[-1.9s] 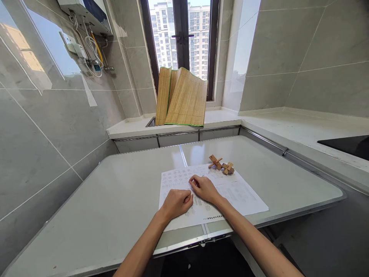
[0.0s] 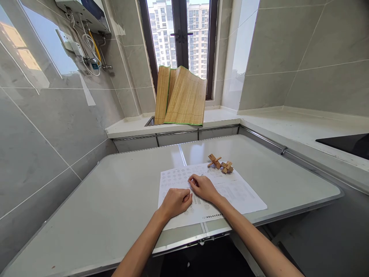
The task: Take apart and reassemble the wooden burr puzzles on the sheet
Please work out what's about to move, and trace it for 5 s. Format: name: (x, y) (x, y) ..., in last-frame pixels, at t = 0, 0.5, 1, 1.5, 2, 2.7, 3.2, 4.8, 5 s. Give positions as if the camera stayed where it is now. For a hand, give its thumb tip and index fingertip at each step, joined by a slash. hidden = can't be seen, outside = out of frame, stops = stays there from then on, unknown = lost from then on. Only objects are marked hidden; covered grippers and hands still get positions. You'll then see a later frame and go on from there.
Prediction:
light wooden burr puzzle: (227, 167) (227, 167) (227, 167) (227, 167) (230, 166) (230, 165) (222, 156) (184, 182) (184, 180)
left hand: (189, 196)/(182, 202) (189, 196)/(182, 203) (190, 196)/(182, 202) (190, 196)/(182, 202) (190, 196)/(182, 202) (189, 196)/(182, 203) (189, 195)/(182, 202) (182, 175)/(187, 178) (182, 177)/(186, 175)
right hand: (191, 182)/(190, 184) (191, 181)/(190, 184) (199, 171)/(197, 172) (213, 167)/(219, 159) (217, 167)/(224, 160) (218, 167)/(224, 159) (213, 166)/(216, 154) (190, 182)/(187, 184) (190, 182)/(186, 184)

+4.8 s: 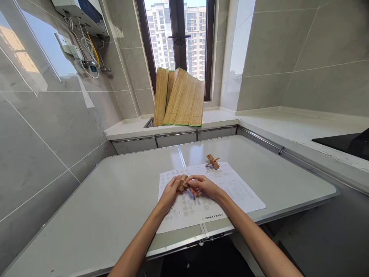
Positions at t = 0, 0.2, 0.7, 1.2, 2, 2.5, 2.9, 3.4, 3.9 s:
left hand: (181, 176)/(187, 179) (181, 178)/(185, 176) (189, 188)/(184, 173) (188, 187)/(181, 172) (190, 190)/(182, 173) (190, 190)/(182, 174) (192, 191)/(185, 176) (182, 181)/(176, 173) (175, 176)/(170, 174)
right hand: (189, 183)/(186, 185) (189, 183)/(185, 185) (188, 179)/(190, 186) (186, 188)/(187, 187) (186, 191)/(188, 188) (190, 179)/(184, 174) (188, 180)/(184, 180) (187, 181)/(189, 173) (185, 193)/(184, 180)

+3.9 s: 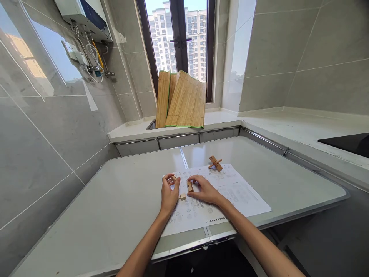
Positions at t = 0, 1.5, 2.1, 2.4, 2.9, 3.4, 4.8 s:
light wooden burr puzzle: (183, 189) (184, 187) (187, 187) (187, 187) (187, 189) (184, 189) (165, 183)
left hand: (178, 178)/(173, 175) (185, 186)/(178, 179) (187, 190)/(181, 181) (188, 190)/(182, 182) (189, 195)/(185, 181) (189, 193)/(184, 181) (187, 190)/(187, 190)
right hand: (189, 195)/(188, 182) (192, 190)/(195, 188) (192, 191)/(192, 186) (192, 191)/(191, 185) (193, 194)/(188, 185) (194, 194)/(187, 184) (206, 174)/(210, 163)

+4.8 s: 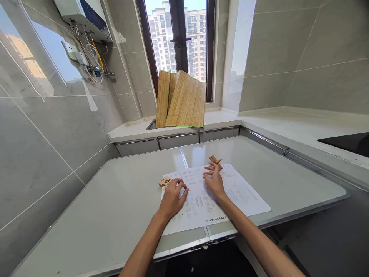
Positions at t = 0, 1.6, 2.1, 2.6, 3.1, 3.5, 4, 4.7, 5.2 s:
brown wooden cross puzzle: (215, 162) (202, 164) (195, 174) (187, 185) (186, 189) (187, 187) (187, 187) (185, 185) (187, 193)
left hand: (187, 190)/(187, 190) (187, 191)/(189, 192) (185, 185)/(184, 184) (184, 182)/(192, 182) (193, 194)/(188, 178) (193, 195)/(186, 177) (192, 198)/(186, 176) (192, 197)/(181, 172) (195, 202)/(189, 177)
right hand: (206, 174)/(210, 163) (205, 168)/(205, 171) (202, 172)/(207, 174) (194, 181)/(194, 181) (191, 185)/(189, 186) (192, 184)/(191, 183) (193, 184)/(190, 184) (194, 184)/(194, 184) (191, 183)/(198, 191)

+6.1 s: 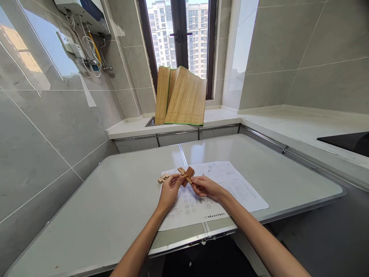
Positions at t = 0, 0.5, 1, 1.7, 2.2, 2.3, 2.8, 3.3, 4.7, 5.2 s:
brown wooden cross puzzle: (186, 175) (186, 175) (186, 175) (185, 172) (196, 168) (195, 169) (191, 175) (190, 180) (192, 176) (192, 177)
right hand: (192, 178)/(194, 186) (192, 177)/(194, 185) (191, 177)/(193, 184) (193, 174)/(195, 182) (199, 169)/(198, 172) (199, 168)/(198, 173) (196, 170)/(194, 176) (194, 172)/(190, 180) (195, 175)/(192, 174) (196, 176)/(194, 175)

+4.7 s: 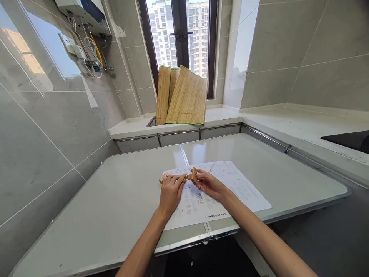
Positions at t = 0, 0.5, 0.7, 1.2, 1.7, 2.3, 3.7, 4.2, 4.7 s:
brown wooden cross puzzle: (193, 175) (194, 176) (194, 176) (197, 176) (205, 170) (196, 181) (189, 187) (183, 187) (183, 187)
brown notched wooden slat: hidden hidden hidden (191, 177) (188, 174) (188, 183) (184, 186) (178, 185) (178, 185)
left hand: (184, 182)/(188, 174) (184, 182)/(188, 175) (184, 183)/(188, 175) (184, 182)/(188, 175) (183, 181)/(186, 175) (184, 182)/(183, 186) (181, 183)/(181, 183) (165, 177)/(170, 175) (160, 176)/(161, 174)
right hand: (197, 175)/(194, 173) (197, 175)/(196, 174) (197, 175)/(195, 173) (198, 174)/(195, 171) (203, 169)/(200, 167) (197, 179)/(195, 174) (193, 187)/(190, 180) (194, 184)/(190, 180) (200, 180)/(197, 179)

